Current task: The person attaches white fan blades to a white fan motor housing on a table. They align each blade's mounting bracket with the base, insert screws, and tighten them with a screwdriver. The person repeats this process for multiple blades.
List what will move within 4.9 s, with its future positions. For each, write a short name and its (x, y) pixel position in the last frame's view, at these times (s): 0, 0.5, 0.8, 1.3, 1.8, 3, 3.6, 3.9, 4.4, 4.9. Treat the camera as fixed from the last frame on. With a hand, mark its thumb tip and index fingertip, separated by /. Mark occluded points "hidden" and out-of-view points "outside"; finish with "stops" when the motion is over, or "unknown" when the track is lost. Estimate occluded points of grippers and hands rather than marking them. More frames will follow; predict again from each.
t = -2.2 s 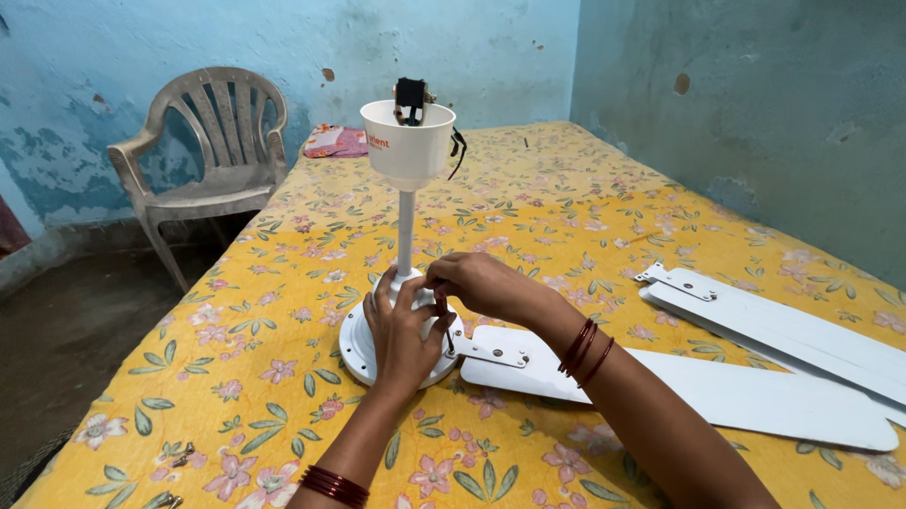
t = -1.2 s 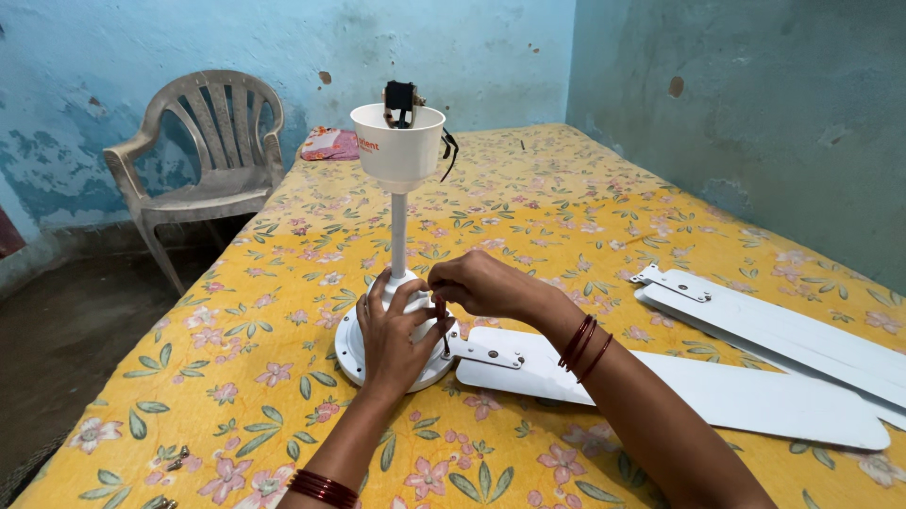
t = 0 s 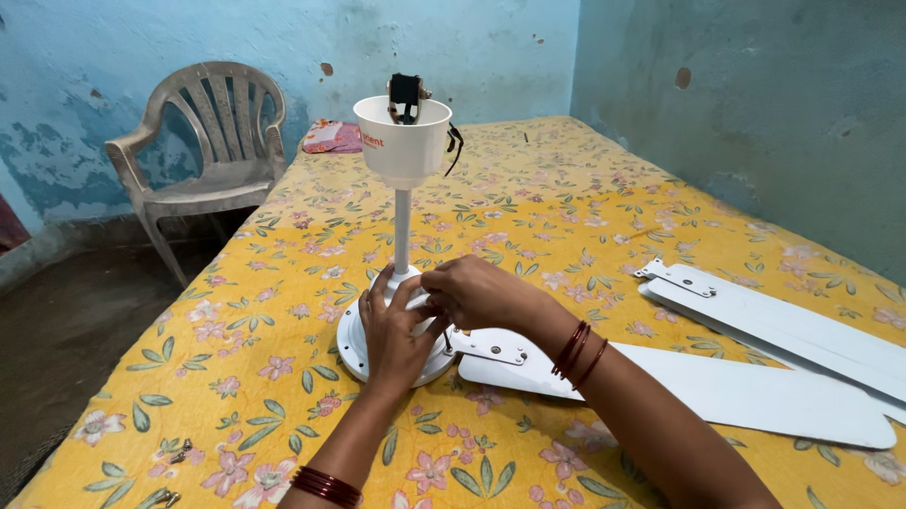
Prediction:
left hand: (452, 321)/(443, 312) (441, 322)/(441, 313) (446, 323)/(437, 303) (424, 298)/(374, 250) (404, 229)/(405, 238) (401, 232)/(404, 237) stops
right hand: (436, 303)/(441, 298) (433, 297)/(439, 292) (437, 286)/(450, 288) (439, 289)/(453, 288) (442, 314)/(445, 302) (446, 314)/(448, 313) (458, 324)/(463, 322) (451, 324)/(460, 320) (444, 320)/(455, 314) (459, 317)/(461, 313)

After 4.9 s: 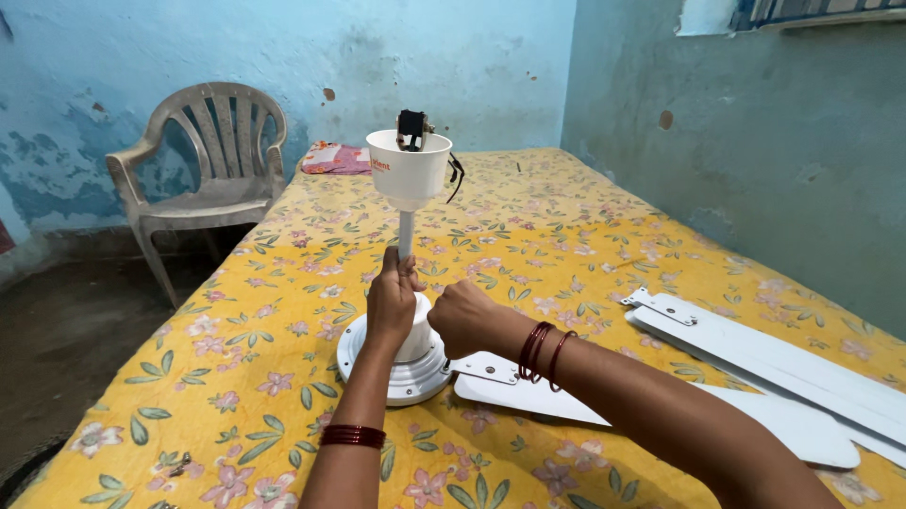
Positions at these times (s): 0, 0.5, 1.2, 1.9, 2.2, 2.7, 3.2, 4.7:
red-handled screwdriver: (452, 344) (455, 341) (450, 347) (444, 348) (444, 347) (457, 343) (449, 347) (466, 321)
right hand: (461, 337)/(463, 333) (460, 338)/(462, 334) (460, 339)/(465, 342) (452, 342)/(449, 340) (457, 340)/(457, 340) (468, 337)/(469, 338) (458, 334)/(456, 335) (471, 319)/(477, 318)

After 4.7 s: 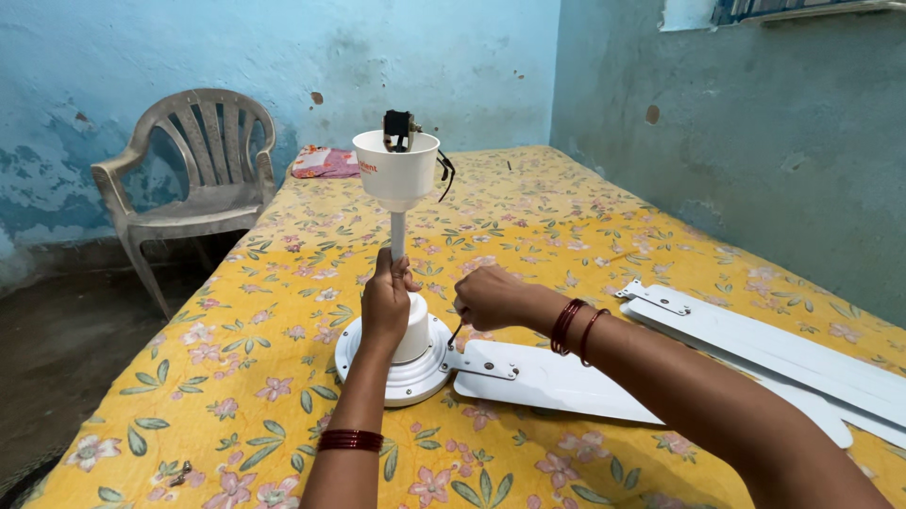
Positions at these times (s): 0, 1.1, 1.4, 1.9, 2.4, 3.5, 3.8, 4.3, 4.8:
right hand: (467, 318)/(473, 318) (466, 312)/(464, 311) (454, 314)/(457, 315) (448, 314)/(452, 312) (436, 311)/(442, 315) (460, 318)/(462, 316) (465, 316)/(468, 313) (466, 318)/(467, 314) (463, 327)/(467, 318)

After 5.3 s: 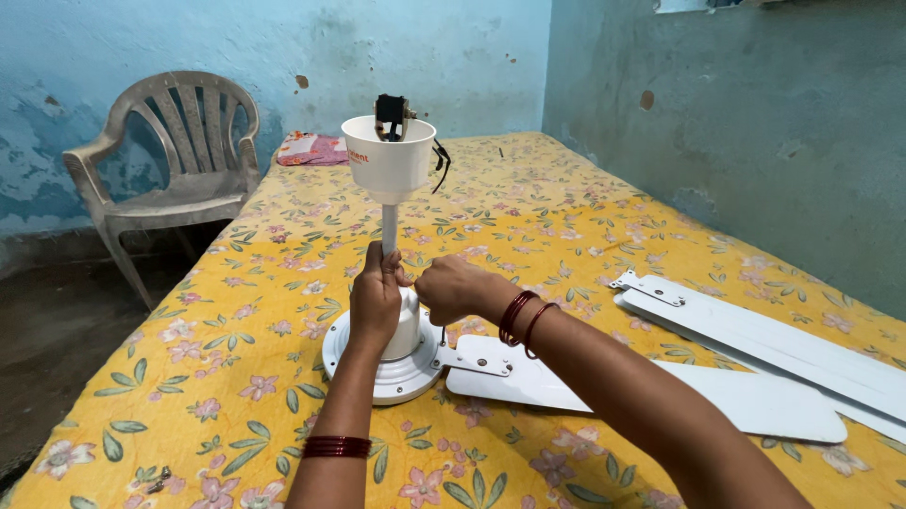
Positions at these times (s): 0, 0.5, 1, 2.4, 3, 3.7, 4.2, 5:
red-handled screwdriver: (444, 322) (442, 322) hidden (444, 343) (434, 341) (434, 344) (441, 342) (450, 315)
right hand: (446, 308)/(449, 304) (425, 299)/(430, 302) (447, 323)/(450, 322) (459, 332)/(458, 333) (443, 331)/(444, 331) (440, 325)/(442, 323) (444, 324)/(447, 325) (457, 312)/(452, 317)

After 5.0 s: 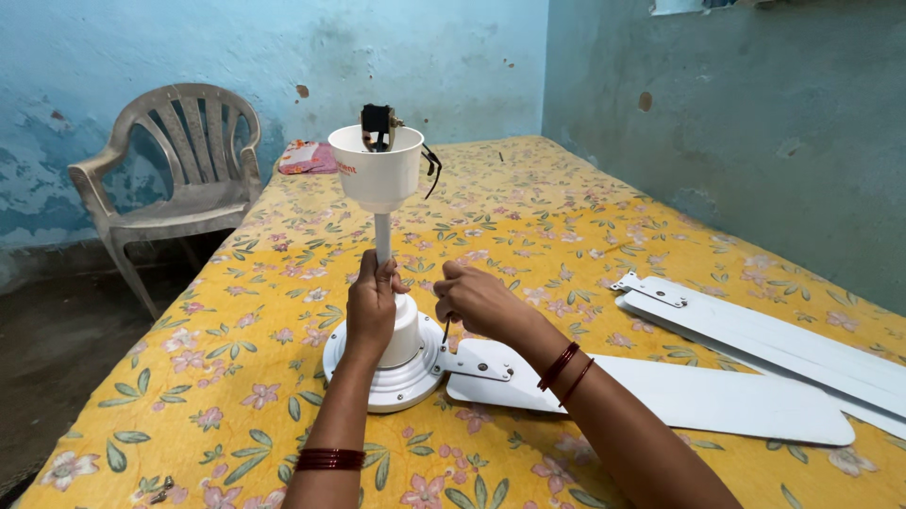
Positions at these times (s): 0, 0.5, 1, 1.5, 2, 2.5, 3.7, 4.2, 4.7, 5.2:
white fan blade: (647, 393) (647, 393) (647, 393) (647, 393) (647, 393) (647, 393) (613, 312) (474, 259) (422, 256) (415, 256)
red-handled screwdriver: (449, 320) (445, 323) (446, 330) (445, 335) (452, 329) (458, 304) (456, 363) (465, 316) (448, 332) (405, 428)
right hand: (456, 316)/(451, 322) (452, 321)/(442, 325) (457, 325)/(457, 329) (452, 325)/(460, 328) (455, 320)/(464, 324) (463, 314)/(470, 305) (474, 364)/(467, 356) (480, 314)/(481, 315) (441, 349)/(445, 343) (407, 414)/(409, 404)

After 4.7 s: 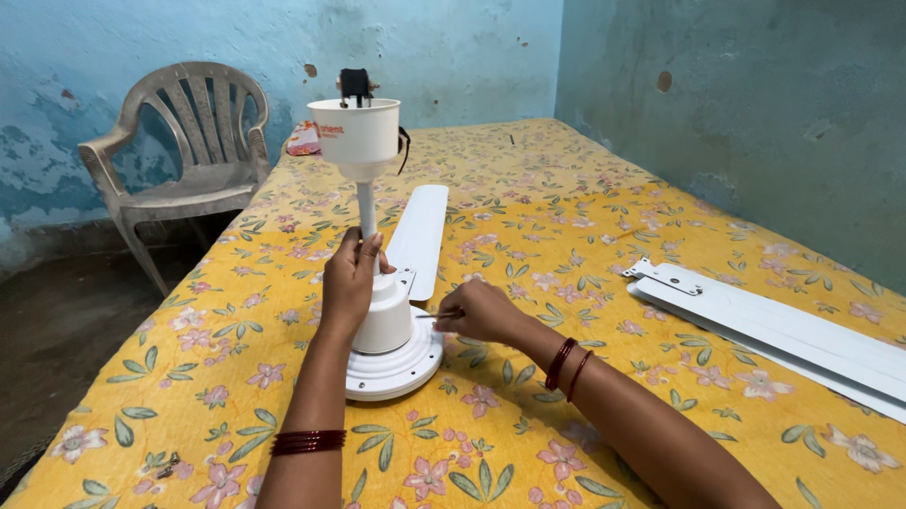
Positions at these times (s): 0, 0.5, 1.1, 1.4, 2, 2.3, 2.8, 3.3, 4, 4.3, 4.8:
white fan blade: (419, 235) (413, 234) (343, 244) (344, 242) (352, 247) (353, 251) (351, 251) (361, 250) stops
white fan blade: (780, 328) (780, 328) (780, 328) (780, 328) (780, 328) (780, 328) (780, 328) (780, 328) (856, 359) (857, 363) (739, 350)
red-handled screwdriver: (447, 314) (402, 407) (416, 398) (417, 398) (443, 355) (461, 363) (497, 391) (506, 393) stops
left hand: (378, 235)/(382, 248) (381, 237)/(384, 243) (377, 238)/(381, 249) (376, 240)/(381, 250) (374, 239)/(380, 250) (378, 244)/(380, 243) (377, 242)/(350, 222) (501, 304)/(508, 274) (543, 378)/(543, 347) (538, 373)/(533, 346) (482, 318)/(478, 305)
right hand: (439, 330)/(444, 325) (402, 393)/(405, 384) (429, 381)/(430, 378) (434, 380)/(431, 380) (449, 380)/(457, 360) (470, 385)/(468, 370) (513, 408)/(502, 387) (617, 309)/(619, 271) (678, 328)/(694, 278) (684, 334)/(683, 283) (606, 357)/(582, 300)

